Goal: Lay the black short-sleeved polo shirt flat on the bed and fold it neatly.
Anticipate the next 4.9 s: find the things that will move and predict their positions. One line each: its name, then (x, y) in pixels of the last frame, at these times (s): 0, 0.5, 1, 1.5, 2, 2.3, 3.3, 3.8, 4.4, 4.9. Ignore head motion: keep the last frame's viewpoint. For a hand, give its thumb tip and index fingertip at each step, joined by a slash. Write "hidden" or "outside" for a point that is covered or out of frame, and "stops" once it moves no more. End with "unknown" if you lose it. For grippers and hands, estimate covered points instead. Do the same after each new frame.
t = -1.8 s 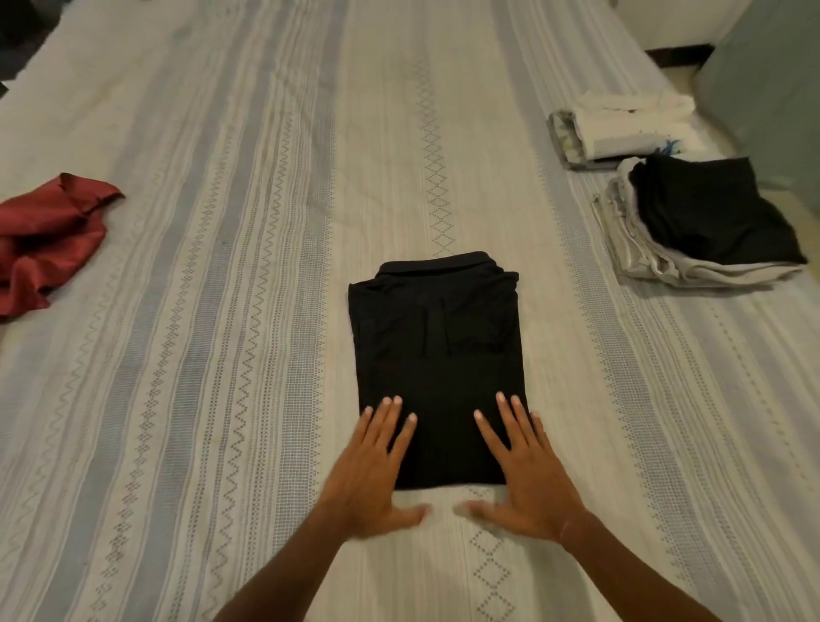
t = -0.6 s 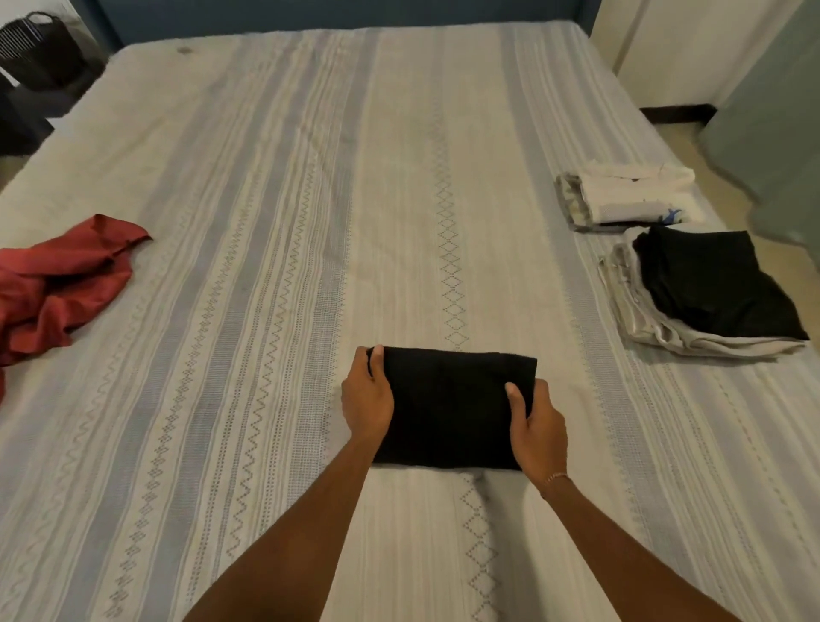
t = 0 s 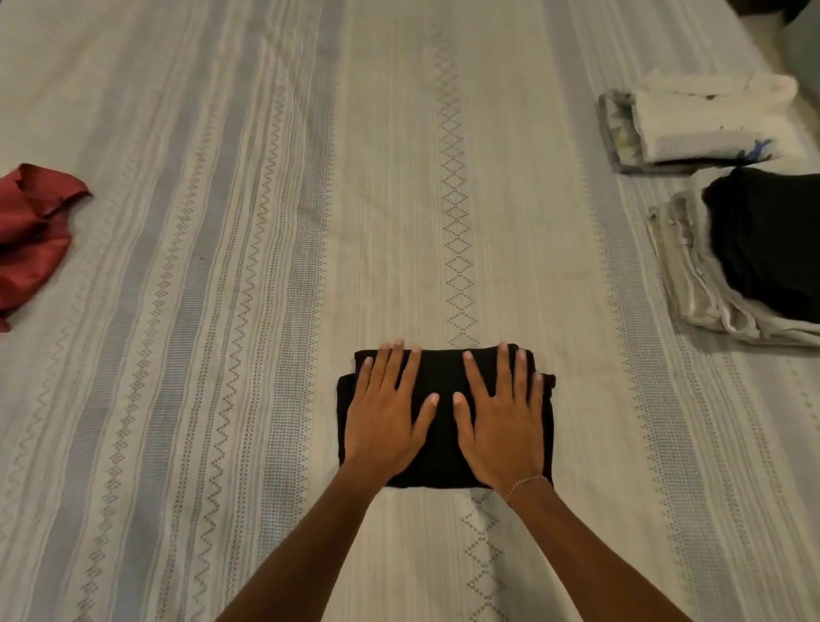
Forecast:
black short-sleeved polo shirt: (445, 417) (443, 411) (462, 401) (427, 373) (442, 450) (441, 443) (438, 441) (523, 358) (638, 226) (638, 161)
left hand: (430, 390)/(412, 348) (404, 381)/(373, 349) (385, 380)/(384, 388) (289, 386)/(332, 403) (332, 437)/(331, 452) (315, 414)/(324, 437) (350, 430)/(353, 428) (463, 350)/(474, 359) (729, 120)/(688, 124) (684, 57)/(667, 68)
right hand: (460, 393)/(475, 354) (450, 392)/(482, 350) (345, 424)/(390, 393) (423, 403)/(411, 387) (520, 465)/(522, 462) (533, 442)/(528, 437) (502, 464)/(503, 452) (739, 383)/(730, 372) outside outside

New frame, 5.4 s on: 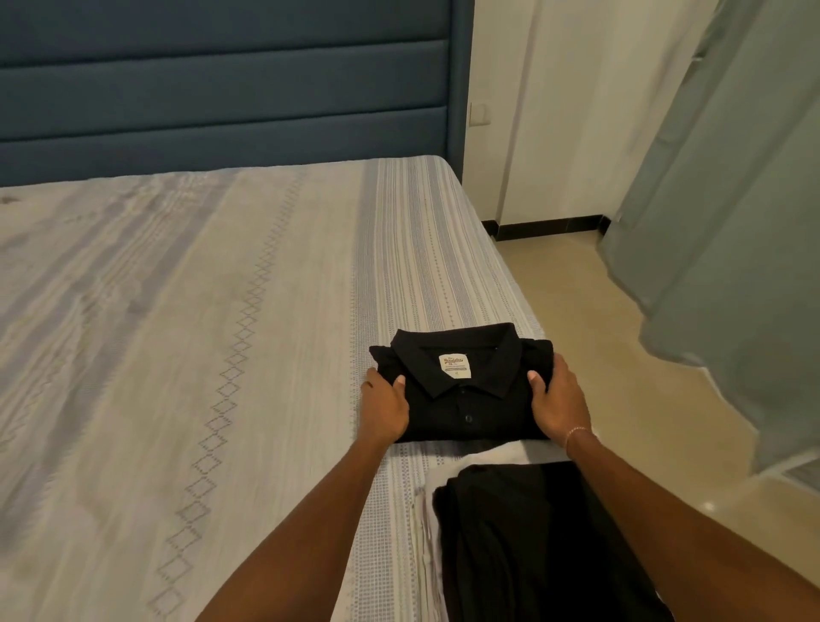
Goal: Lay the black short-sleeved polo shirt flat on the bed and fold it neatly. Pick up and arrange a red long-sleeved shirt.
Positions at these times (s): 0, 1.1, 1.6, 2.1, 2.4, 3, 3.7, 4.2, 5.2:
black short-sleeved polo shirt: (464, 385) (435, 411) stops

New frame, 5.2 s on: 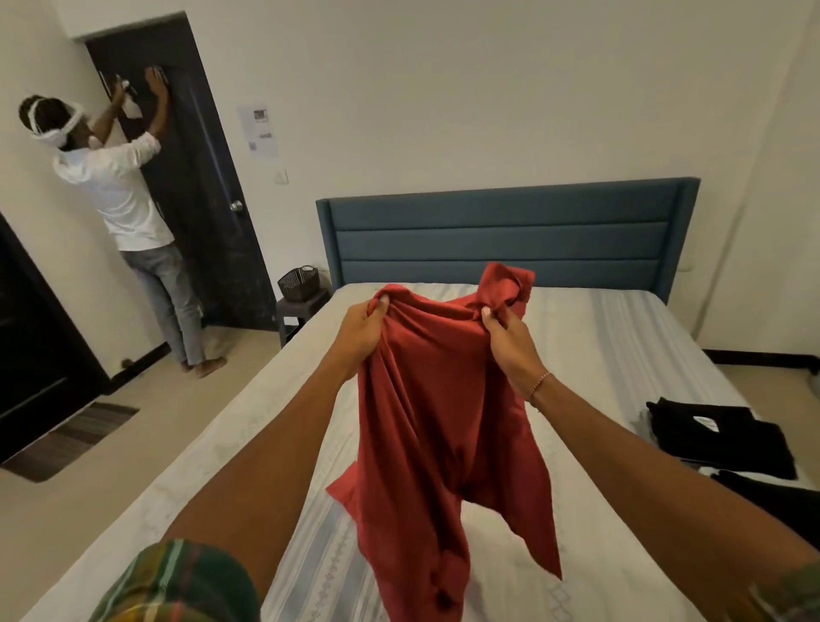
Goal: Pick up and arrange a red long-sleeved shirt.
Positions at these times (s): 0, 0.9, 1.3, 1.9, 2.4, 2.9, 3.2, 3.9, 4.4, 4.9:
red long-sleeved shirt: (438, 430) (473, 443) (476, 433) (451, 434) (491, 437) (518, 476) (516, 477) (506, 429) (545, 493) outside
left hand: (384, 294)/(395, 312) (460, 393)/(450, 374) (460, 328)/(453, 341) (461, 270)/(460, 296) (447, 259)/(415, 268) (486, 304)/(493, 309) (480, 276)/(478, 289) (449, 254)/(468, 265) (499, 250)/(489, 290) (565, 367)/(579, 326)
right hand: (483, 303)/(476, 301) (534, 267)/(512, 263) (521, 293)/(552, 256) (516, 294)/(499, 305) (540, 264)/(524, 291) (518, 267)/(511, 309) (503, 365)/(532, 344) (522, 294)/(575, 302) (626, 289)/(603, 331) (734, 440)/(762, 449)

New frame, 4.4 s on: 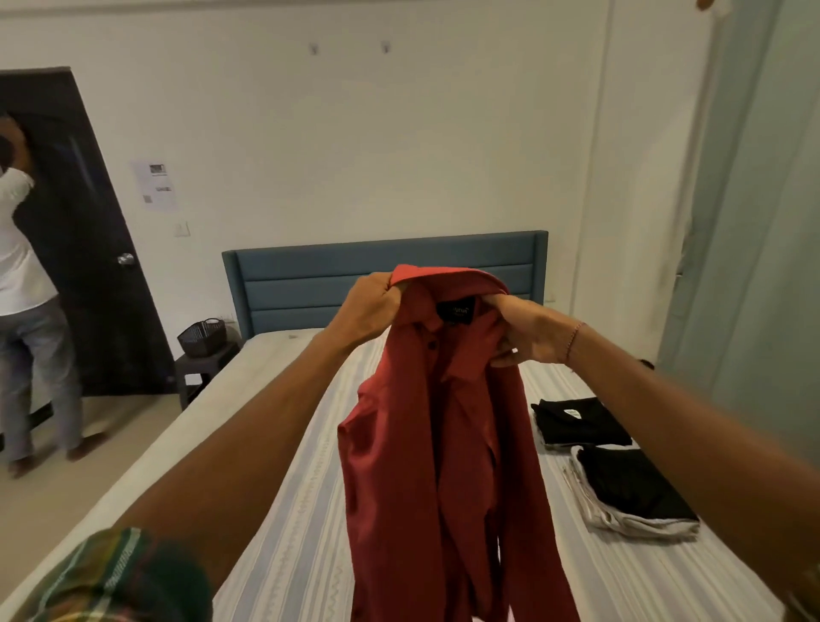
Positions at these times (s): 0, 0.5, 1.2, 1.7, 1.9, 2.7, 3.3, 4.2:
red long-sleeved shirt: (448, 455) (544, 539) (584, 601) (542, 566) (505, 530) (499, 585) (513, 609) (494, 592)
left hand: (397, 277)/(393, 303) (443, 345)/(450, 321) (527, 423)/(480, 340) (515, 432)/(445, 385) (484, 436)/(436, 399) (471, 592)/(468, 586) outside outside
right hand: (477, 298)/(469, 327) (532, 371)/(549, 376) (621, 401)/(595, 358) (529, 412)/(561, 414) (492, 414)/(532, 427) (544, 554)/(537, 551) (601, 603)/(619, 594) outside

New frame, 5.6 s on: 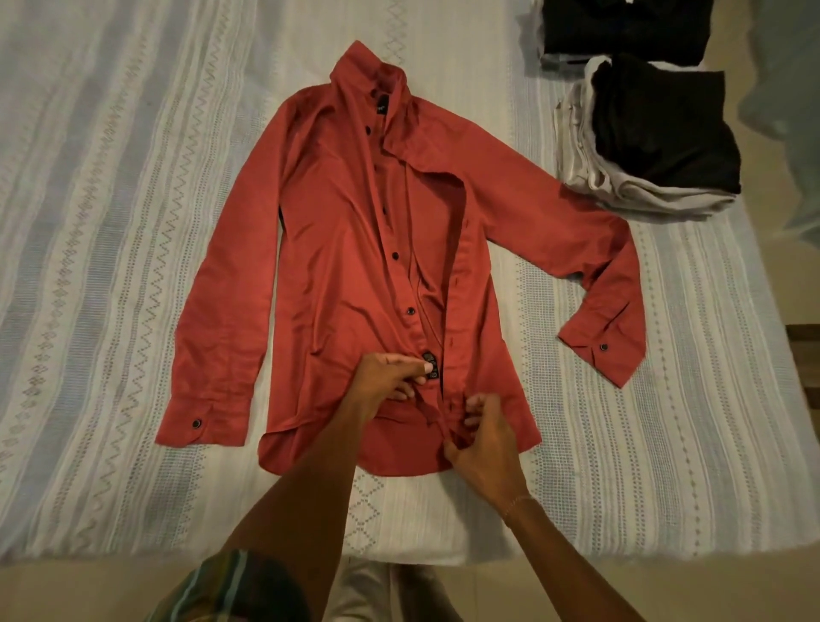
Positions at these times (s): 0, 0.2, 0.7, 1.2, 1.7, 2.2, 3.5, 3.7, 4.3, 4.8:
left hand: (429, 366)/(426, 367) (429, 364)/(425, 367) (424, 362)/(423, 368) (426, 366)/(424, 371) (428, 363)/(425, 369) (426, 364)/(424, 371) (421, 362)/(422, 375) (422, 363)/(421, 372) (420, 362)/(418, 368) (420, 314)/(414, 311)
right hand: (443, 447)/(466, 408) (453, 449)/(460, 418) (452, 372)/(449, 370) (432, 380)/(431, 367) (445, 364)/(438, 369) (438, 361)/(432, 367) (426, 370)/(427, 368) (431, 371)/(428, 370) (429, 347)/(444, 358) (456, 307)/(469, 320)

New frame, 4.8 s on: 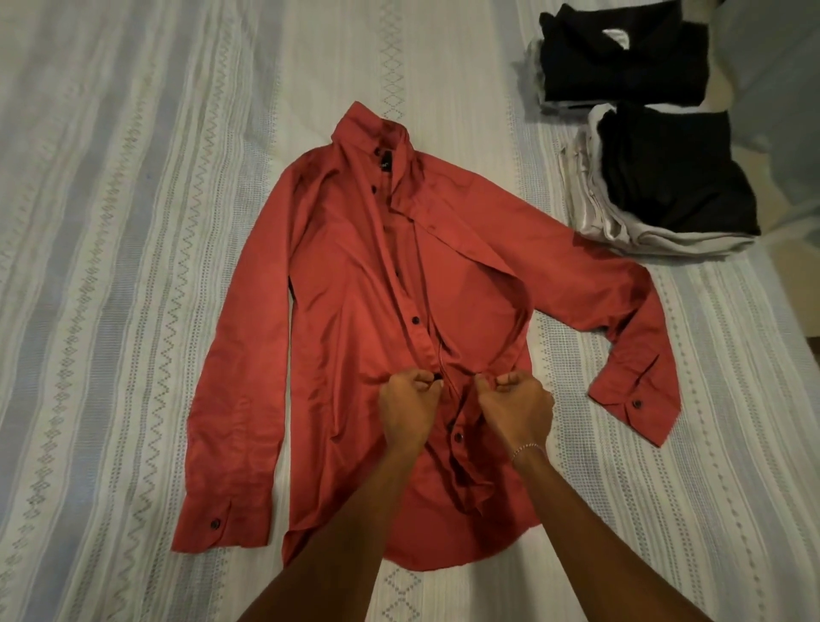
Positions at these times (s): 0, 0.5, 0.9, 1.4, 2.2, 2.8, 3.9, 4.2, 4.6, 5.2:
red long-sleeved shirt: (410, 337) (411, 335) (405, 334) (402, 333) (400, 331) (400, 332) (403, 337) (400, 337) (396, 333) (394, 329)
left hand: (441, 382)/(434, 379) (437, 378)/(437, 383) (429, 369)/(433, 372) (425, 364)/(428, 365) (424, 366)/(429, 373) (424, 364)/(428, 375) (429, 340)/(419, 341) (414, 322)/(411, 324) (416, 316)/(417, 321) (415, 321)/(418, 323)
right hand: (479, 374)/(493, 387) (497, 375)/(494, 377) (442, 366)/(443, 370) (430, 374)/(433, 369) (428, 380)/(428, 364) (428, 380)/(429, 360) (441, 320)/(467, 327) (451, 322)/(451, 326) (422, 318)/(424, 318) (425, 321)/(425, 316)

